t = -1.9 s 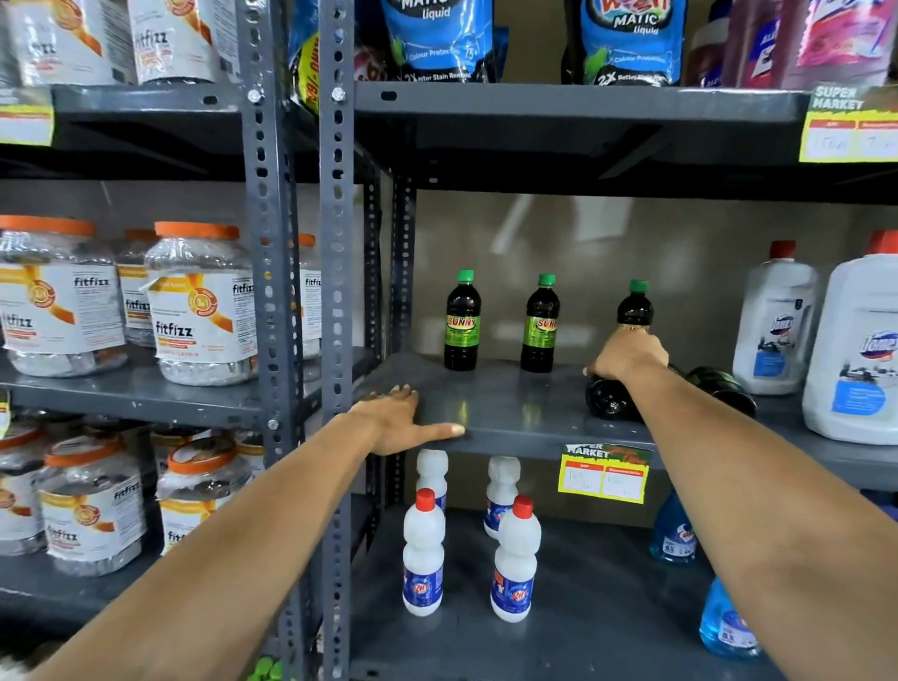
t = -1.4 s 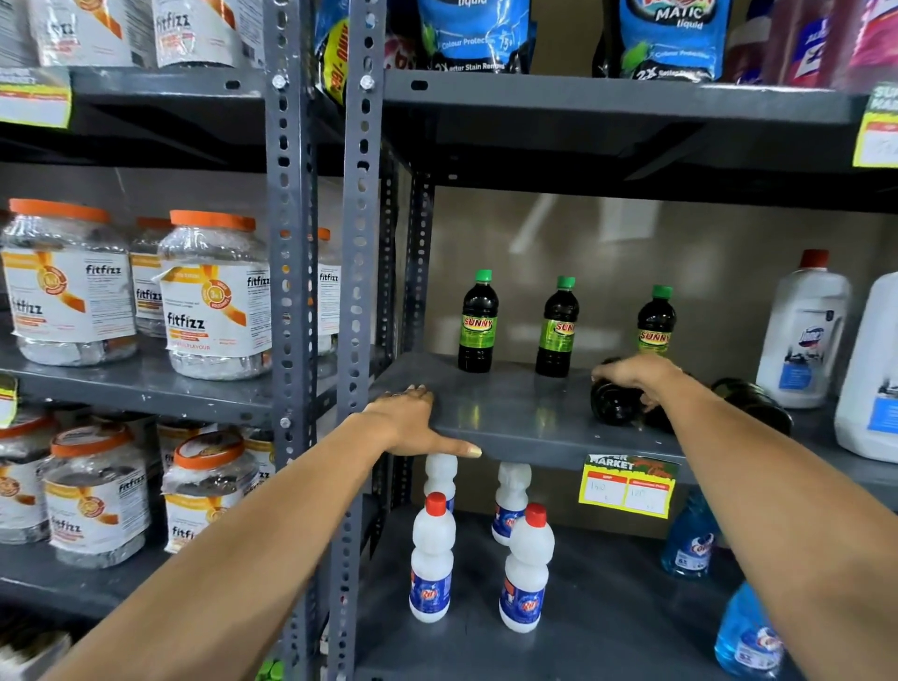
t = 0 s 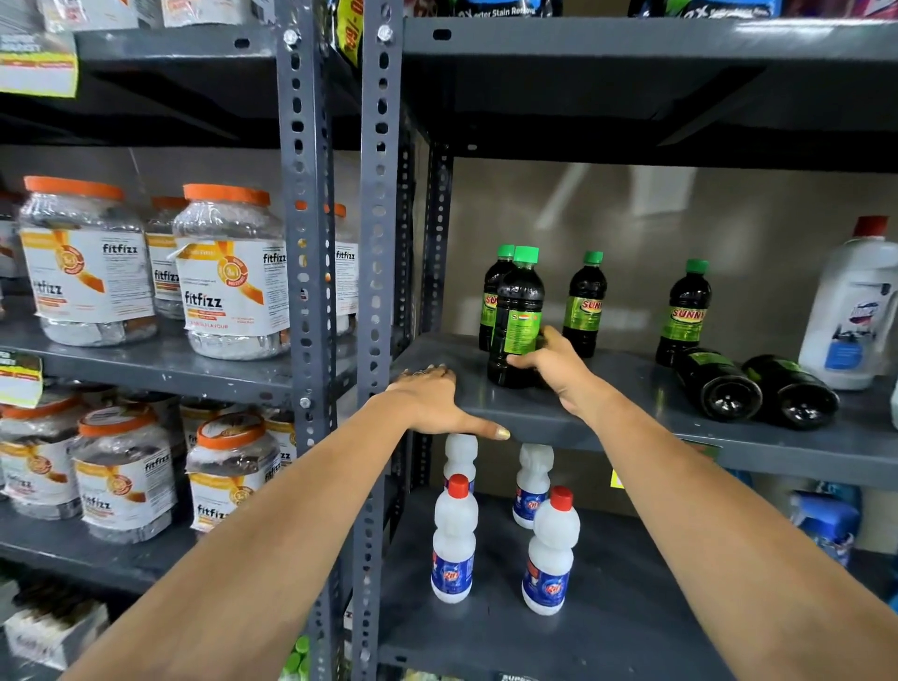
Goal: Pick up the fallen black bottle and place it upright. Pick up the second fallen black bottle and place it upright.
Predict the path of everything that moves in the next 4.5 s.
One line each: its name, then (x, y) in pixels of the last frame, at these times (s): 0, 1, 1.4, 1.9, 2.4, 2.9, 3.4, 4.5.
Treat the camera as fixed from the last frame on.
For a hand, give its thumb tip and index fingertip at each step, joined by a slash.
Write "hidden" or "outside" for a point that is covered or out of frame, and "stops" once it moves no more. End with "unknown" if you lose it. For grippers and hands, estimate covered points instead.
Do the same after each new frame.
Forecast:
black Sunny bottle with green cap: (717, 383) (717, 383) (717, 383) (717, 383) (731, 387) (698, 371) (644, 327) (618, 327)
left hand: (505, 436)/(460, 369) (505, 434)/(456, 369) (504, 435)/(452, 370) (499, 432)/(463, 387) (615, 454)/(570, 388) (619, 446)/(566, 383) (616, 447)/(563, 384) (618, 433)/(555, 390)
right hand: (505, 362)/(517, 335) (498, 363)/(515, 337) (495, 365)/(511, 340) (541, 331)/(574, 305) (687, 358)/(740, 355) (655, 353)/(691, 353) (611, 345)/(654, 324) (609, 359)/(629, 328)

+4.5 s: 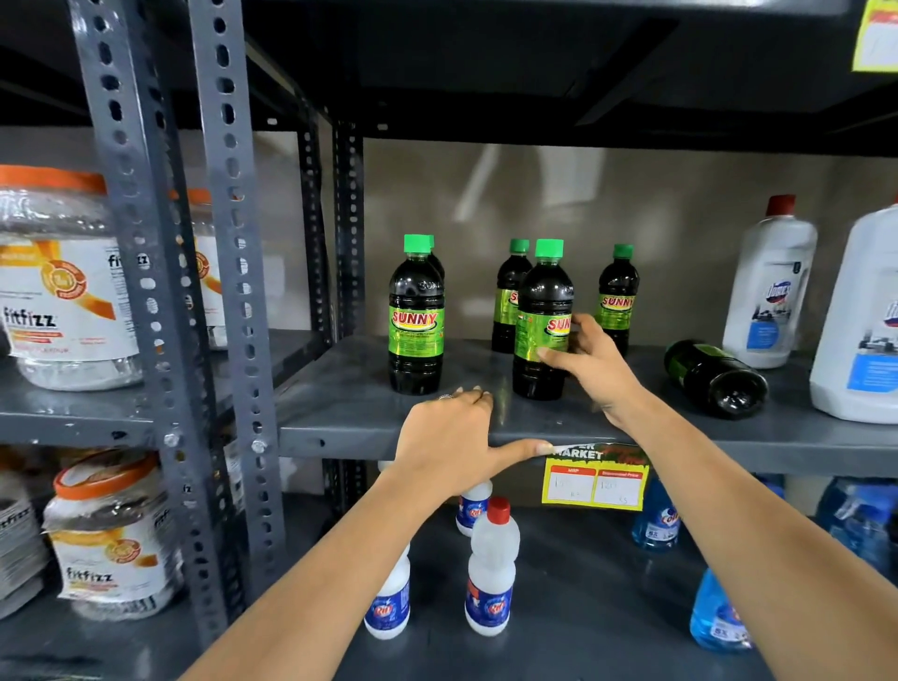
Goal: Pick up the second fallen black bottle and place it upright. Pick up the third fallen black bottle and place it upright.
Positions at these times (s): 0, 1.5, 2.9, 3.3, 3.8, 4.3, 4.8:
black Sunny bottle with green cap: (716, 378) (716, 378) (680, 322) (672, 321) (665, 321) (666, 323) (673, 322)
left hand: (544, 444)/(480, 396) (619, 475)/(589, 399) (652, 447)/(610, 392) (651, 448)/(610, 392) (653, 449)/(607, 392) (673, 431)/(615, 396) (567, 372)/(505, 334)
right hand: (536, 357)/(556, 321) (666, 314)/(693, 318) (655, 355)/(678, 330) (644, 357)/(681, 325) (645, 361)/(675, 325) (642, 360)/(678, 332) (647, 362)/(681, 332)

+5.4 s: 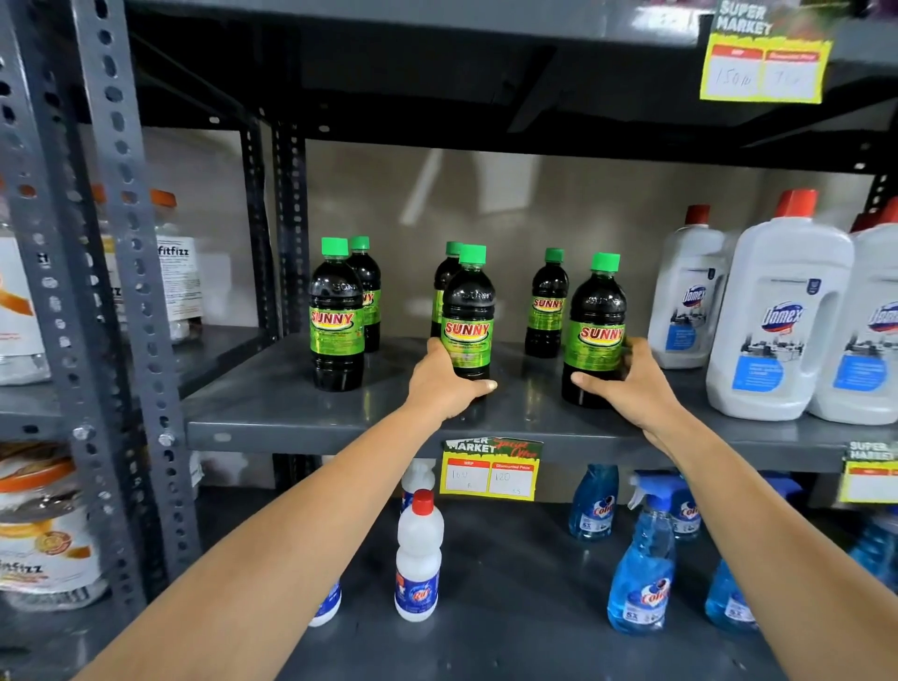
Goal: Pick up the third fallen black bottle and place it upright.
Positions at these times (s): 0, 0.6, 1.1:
left hand: (492, 382)/(450, 349) (477, 400)/(425, 352) (333, 444)/(283, 376)
right hand: (572, 378)/(612, 344) (619, 334)/(651, 324) (342, 362)/(355, 339)

